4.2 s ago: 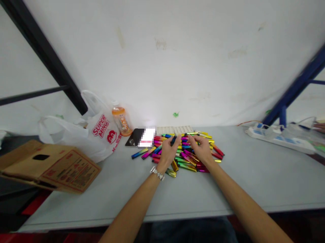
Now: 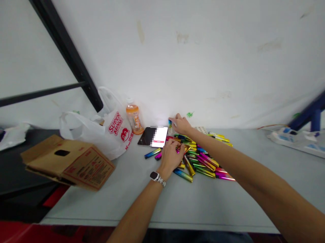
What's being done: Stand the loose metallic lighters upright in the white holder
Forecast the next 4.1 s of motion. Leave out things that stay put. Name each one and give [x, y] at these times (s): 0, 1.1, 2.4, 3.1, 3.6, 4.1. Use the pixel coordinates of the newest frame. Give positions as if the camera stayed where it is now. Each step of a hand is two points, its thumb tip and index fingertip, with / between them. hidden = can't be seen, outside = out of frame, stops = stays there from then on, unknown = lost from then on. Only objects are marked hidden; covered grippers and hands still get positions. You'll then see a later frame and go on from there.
blue-gold metallic lighter: hidden [196, 130] [191, 141] [193, 142] [193, 144] [181, 122]
left hand: [183, 145]/[182, 148] [195, 129]/[194, 129] [190, 132]/[196, 147] [192, 136]/[197, 149] [187, 132]/[197, 148] [182, 139]/[184, 143]
right hand: [173, 123]/[169, 117] [195, 137]/[194, 140] [202, 139]/[201, 150] [202, 139]/[200, 150] [197, 143]/[196, 141] [182, 119]/[183, 117]

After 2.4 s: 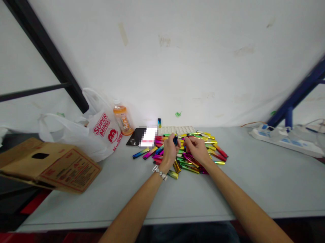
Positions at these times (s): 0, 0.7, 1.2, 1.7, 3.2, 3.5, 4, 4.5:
blue-gold metallic lighter: [176, 140] [178, 141] [176, 143] [167, 122] [162, 123] stops
left hand: [173, 132]/[179, 145] [176, 135]/[180, 147] [170, 131]/[180, 146] [167, 139]/[170, 142] [172, 151]/[171, 149] [173, 150]/[171, 149] [175, 146]/[175, 146] [183, 142]/[183, 143]
right hand: [185, 138]/[185, 148] [185, 137]/[184, 148] [179, 141]/[179, 140] [168, 119]/[169, 117] [163, 120]/[162, 120] [168, 125]/[163, 116] [196, 145]/[193, 145] [194, 149]/[193, 147]

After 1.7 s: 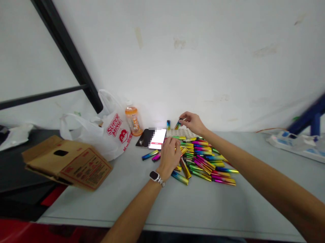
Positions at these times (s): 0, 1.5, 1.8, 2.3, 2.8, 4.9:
left hand: [178, 142]/[180, 145] [182, 155]/[181, 152] [183, 154]/[182, 152] [186, 150]/[185, 150] [194, 146]/[194, 147] [200, 147]/[197, 151]
right hand: [179, 122]/[180, 120] [173, 122]/[171, 122] [178, 127]/[173, 118] [208, 150]/[205, 150] [206, 155]/[204, 151] [209, 138]/[204, 151]

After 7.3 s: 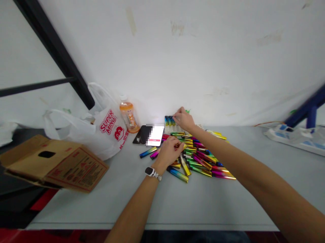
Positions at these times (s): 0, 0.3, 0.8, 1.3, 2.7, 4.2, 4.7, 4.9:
red-gold metallic lighter: hidden hidden hidden [207, 144] [189, 141] [186, 146] [187, 146] [189, 147]
left hand: [184, 143]/[181, 150] [184, 144]/[181, 151] [187, 144]/[184, 150] [191, 143]/[191, 145] [193, 144]/[192, 141] [194, 141]/[189, 152] [193, 142]/[189, 151] [194, 140]/[189, 151]
right hand: [174, 118]/[174, 117] [176, 125]/[175, 115] [196, 133]/[193, 132] [203, 146]/[202, 142] [194, 136]/[198, 146] [196, 143]/[200, 152] [196, 143]/[197, 150] [194, 146]/[190, 141]

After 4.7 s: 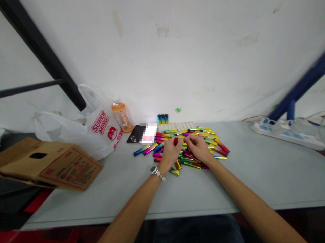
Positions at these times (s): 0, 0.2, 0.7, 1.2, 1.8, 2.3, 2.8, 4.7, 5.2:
red-gold metallic lighter: [176, 142] [178, 142] [170, 138] [160, 121] stops
red-gold metallic lighter: hidden hidden hidden hidden hidden [159, 135] [161, 133] hidden [175, 139]
left hand: [182, 138]/[178, 146] [181, 135]/[178, 146] [162, 130]/[173, 137] [167, 140]/[166, 147] [162, 142]/[160, 148] [163, 143]/[161, 149] [161, 141]/[160, 146] unknown
right hand: [184, 139]/[186, 145] [182, 141]/[179, 137] [171, 136]/[171, 135] [159, 119]/[158, 118] [158, 119]/[159, 121] [161, 133]/[160, 132] [165, 136]/[166, 134] [183, 140]/[186, 149] [182, 139]/[184, 145]

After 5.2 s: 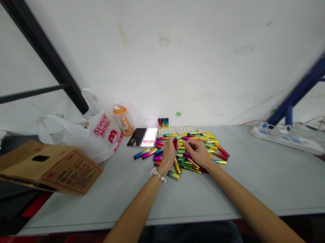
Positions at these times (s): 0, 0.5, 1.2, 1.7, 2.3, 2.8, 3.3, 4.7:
red-gold metallic lighter: [176, 143] [173, 135] [162, 124] stops
red-gold metallic lighter: hidden hidden [160, 139] [160, 139] [164, 133] [190, 126] hidden [181, 134]
right hand: [183, 144]/[184, 149] [173, 131]/[174, 130] [163, 121]/[161, 121] [163, 129]/[159, 124] [163, 133]/[164, 132] [187, 124]/[188, 125] unknown

